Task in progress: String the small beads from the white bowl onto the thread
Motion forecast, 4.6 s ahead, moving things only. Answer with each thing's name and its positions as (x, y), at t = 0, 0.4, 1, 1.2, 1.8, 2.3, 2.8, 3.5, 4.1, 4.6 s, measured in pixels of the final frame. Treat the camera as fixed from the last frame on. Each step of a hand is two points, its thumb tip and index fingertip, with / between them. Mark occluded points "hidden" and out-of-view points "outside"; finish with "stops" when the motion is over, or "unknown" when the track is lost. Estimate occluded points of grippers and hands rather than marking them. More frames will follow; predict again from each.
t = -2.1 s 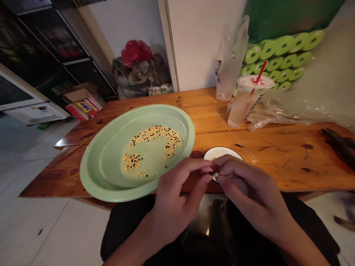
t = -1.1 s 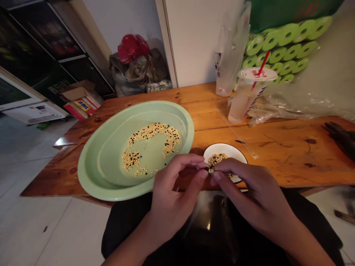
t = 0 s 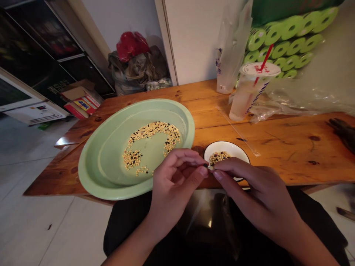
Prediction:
left hand: (208, 168)/(200, 159) (206, 168)/(199, 158) (202, 170)/(202, 160) (202, 172)/(204, 161) (202, 168)/(193, 152) (201, 170)/(192, 153) (200, 175)/(200, 154) (207, 165)/(213, 166) (212, 164)/(218, 162) (168, 139)/(167, 138)
right hand: (217, 173)/(213, 182) (216, 172)/(212, 181) (219, 169)/(203, 157) (216, 168)/(202, 152) (217, 167)/(208, 151) (217, 169)/(208, 152) (214, 169)/(203, 152) (220, 166)/(208, 155) (222, 163)/(217, 171) (227, 154)/(217, 156)

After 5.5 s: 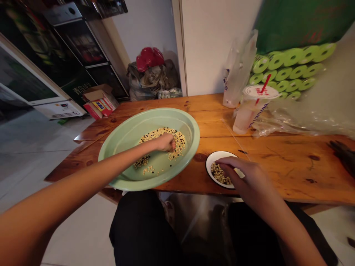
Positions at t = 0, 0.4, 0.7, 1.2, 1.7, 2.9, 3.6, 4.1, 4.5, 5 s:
thin thread with small beads: hidden hidden hidden (224, 177) (218, 178) hidden hidden hidden (208, 180) (207, 178)
small black bead: hidden (168, 142) (181, 150) (213, 175) (208, 174) hidden (206, 170) (204, 170) (206, 174) (202, 170)
left hand: (178, 150)/(178, 147) (177, 143)/(177, 143) (183, 151)/(184, 147) (214, 175)/(215, 169) (206, 178)/(213, 175) (203, 168)/(209, 167) (206, 171)/(207, 166) (205, 172)/(204, 166) (209, 176)/(212, 172) (205, 171)/(205, 168)
right hand: (222, 165)/(215, 166) (222, 165)/(214, 165) (220, 168)/(215, 163) (228, 178)/(229, 178) (222, 183)/(223, 185) (209, 170)/(214, 173) (215, 172)/(219, 178) (214, 170)/(218, 175) (205, 170)/(211, 176) (204, 171)/(207, 180)

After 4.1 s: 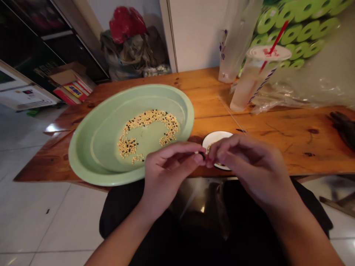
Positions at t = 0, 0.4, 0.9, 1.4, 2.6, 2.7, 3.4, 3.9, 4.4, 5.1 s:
thin thread with small beads: hidden (207, 166) (205, 164) hidden hidden hidden (205, 159) (200, 155) (203, 152) (197, 154)
left hand: (203, 157)/(202, 150) (209, 161)/(214, 157) (203, 156)/(204, 153) (195, 154)/(195, 146) (203, 158)/(197, 149) (204, 159)/(197, 151) (204, 163)/(206, 157) (203, 159)/(201, 152) (203, 156)/(201, 149) (201, 158)/(197, 150)
right hand: (215, 153)/(221, 160) (203, 155)/(210, 161) (201, 156)/(205, 166) (217, 157)/(221, 160) (217, 162)/(221, 166) (217, 165)/(221, 168) (210, 162)/(204, 166) (201, 166)/(191, 146) (201, 160)/(194, 150) (225, 139)/(222, 138)

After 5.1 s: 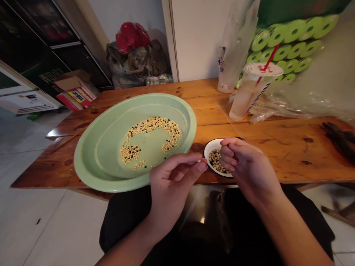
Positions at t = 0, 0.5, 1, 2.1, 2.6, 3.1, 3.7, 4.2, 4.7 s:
thin thread with small beads: (201, 160) (206, 163) (206, 164) (210, 164) (211, 164) hidden hidden (214, 167) hidden
left hand: (206, 165)/(202, 157) (211, 168)/(210, 162) (210, 169)/(208, 162) (204, 167)/(203, 157) (205, 168)/(203, 160) (202, 174)/(212, 170) (194, 173)/(202, 167) (192, 173)/(200, 168) (193, 169)/(202, 164)
right hand: (227, 146)/(224, 145) (233, 150)/(236, 152) (232, 143)/(234, 146) (214, 171)/(220, 157) (215, 174)/(226, 156) (206, 173)/(201, 159) (202, 182)/(209, 148) (213, 172)/(212, 167) (219, 140)/(220, 140)

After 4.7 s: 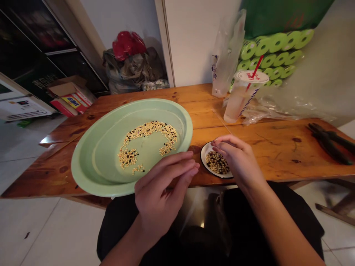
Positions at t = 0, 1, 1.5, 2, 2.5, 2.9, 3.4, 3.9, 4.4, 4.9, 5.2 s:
thin thread with small beads: hidden hidden hidden hidden (206, 165) (208, 173) hidden hidden hidden hidden hidden
left hand: (190, 171)/(199, 164) (206, 175)/(208, 165) (205, 174)/(207, 164) (205, 174)/(205, 163) (209, 178)/(205, 167) (218, 190)/(213, 165) (211, 187)/(205, 163) (213, 187)/(205, 164) (210, 186)/(203, 163) stops
right hand: (214, 142)/(216, 142) (211, 171)/(206, 174) (212, 170)/(205, 174) (212, 168)/(201, 170) (205, 171)/(205, 166) (209, 173)/(200, 160) (228, 149)/(221, 151) (229, 147)/(229, 143) (219, 146)/(224, 141) (220, 135)/(220, 131) (220, 132)/(214, 136)

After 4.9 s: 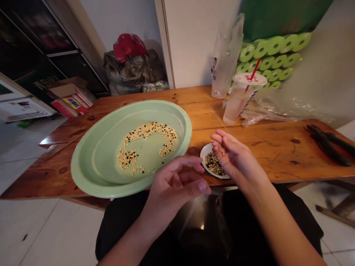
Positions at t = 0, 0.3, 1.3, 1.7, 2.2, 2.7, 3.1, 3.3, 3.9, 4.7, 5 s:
thin thread with small beads: hidden hidden (196, 177) (197, 179) (196, 178) (197, 174) (200, 173) (202, 172) (207, 171) hidden hidden
left hand: (210, 187)/(204, 164) (209, 185)/(203, 163) (198, 165)/(198, 163) (198, 169)/(196, 167) (198, 168)/(195, 168) (195, 164)/(193, 165) (194, 169)/(189, 167) (196, 170)/(201, 167) (200, 166)/(204, 167) (207, 166)/(211, 167) (204, 169)/(210, 169)
right hand: (219, 136)/(219, 132) (218, 133)/(213, 137) (214, 163)/(194, 150) (213, 166)/(193, 152) (213, 170)/(194, 153) (206, 178)/(192, 156) (200, 171)/(184, 159) (203, 158)/(184, 159) (208, 150)/(190, 158) (224, 149)/(215, 137) (226, 150)/(217, 139)

